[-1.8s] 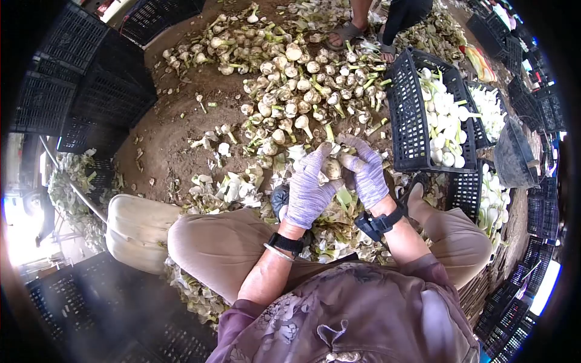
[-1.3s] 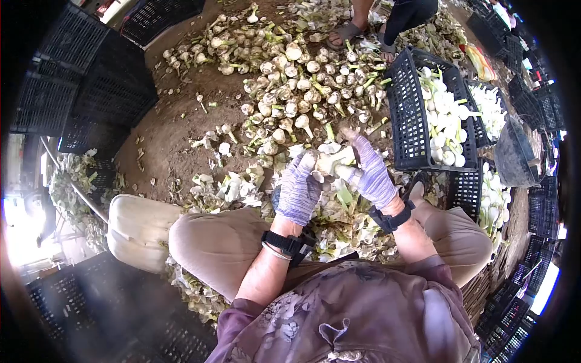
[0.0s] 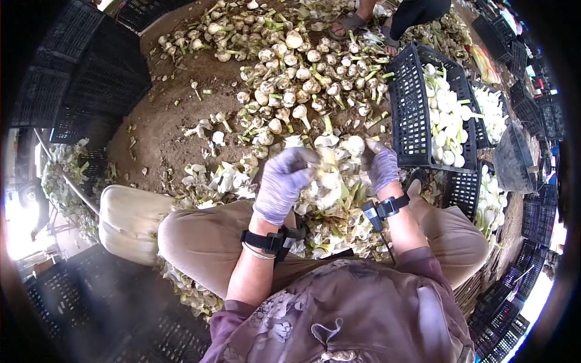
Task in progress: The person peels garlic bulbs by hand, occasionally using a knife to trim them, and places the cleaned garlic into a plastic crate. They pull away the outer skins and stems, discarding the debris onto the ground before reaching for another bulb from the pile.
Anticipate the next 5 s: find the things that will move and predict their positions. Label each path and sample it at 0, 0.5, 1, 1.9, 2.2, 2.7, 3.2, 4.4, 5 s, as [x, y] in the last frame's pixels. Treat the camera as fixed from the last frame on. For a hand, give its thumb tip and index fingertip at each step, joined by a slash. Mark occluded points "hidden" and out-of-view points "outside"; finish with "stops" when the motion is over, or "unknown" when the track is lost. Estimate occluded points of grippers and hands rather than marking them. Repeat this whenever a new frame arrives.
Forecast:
garlic bulb with stem: [354, 145] [327, 152] [414, 102] [382, 150] [493, 85] hidden hidden hidden hidden
garlic bulb with stem: [300, 113] [300, 113] [300, 113] [300, 113] [300, 113] [300, 113] [324, 162] [327, 152] [335, 152]
left hand: [321, 176]/[317, 159] [313, 162]/[312, 163] [297, 159]/[298, 148] [367, 182]/[371, 184] [362, 189]/[369, 178] [326, 166]/[330, 153] [331, 159]/[318, 136] [323, 163]/[314, 143] [314, 154]/[315, 145]
right hand: [367, 140]/[363, 141] [345, 149]/[342, 148] [432, 107]/[427, 109] [401, 136]/[391, 142] [484, 95]/[475, 88] [305, 131]/[305, 122] [340, 131]/[332, 127] [340, 161]/[332, 147] [342, 149]/[332, 139]

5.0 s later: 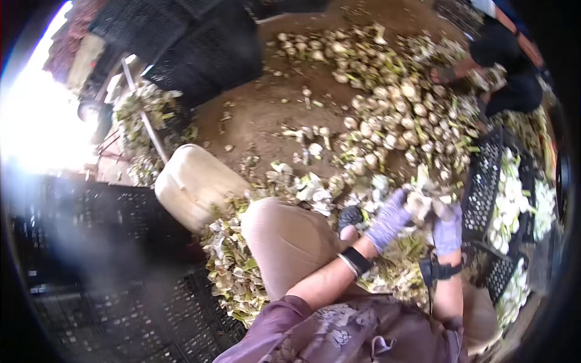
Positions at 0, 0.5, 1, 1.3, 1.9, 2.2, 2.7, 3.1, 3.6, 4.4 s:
garlic bulb with stem: [418, 203] [424, 205] [423, 202] [436, 198] hidden hidden hidden hidden hidden hidden
garlic bulb with stem: [360, 167] [360, 167] [360, 167] [360, 167] [360, 167] [371, 160] [398, 197] [403, 203] [399, 198] [405, 201]
left hand: [414, 199]/[413, 192] [396, 189]/[394, 179] [413, 211]/[407, 213] [384, 200]/[383, 193] [400, 202]/[401, 191] [388, 189]/[386, 171] [408, 204]/[401, 176] [411, 214]/[409, 185] [398, 189]/[403, 186] [396, 186]/[400, 187]
right hand: [437, 203]/[430, 192] [448, 201]/[443, 207] [445, 199]/[441, 200] [456, 193]/[449, 195] [386, 165]/[383, 152] [386, 165]/[383, 162] [411, 186]/[410, 178] [415, 195]/[416, 183] [413, 203]/[414, 187] [417, 196]/[415, 194]

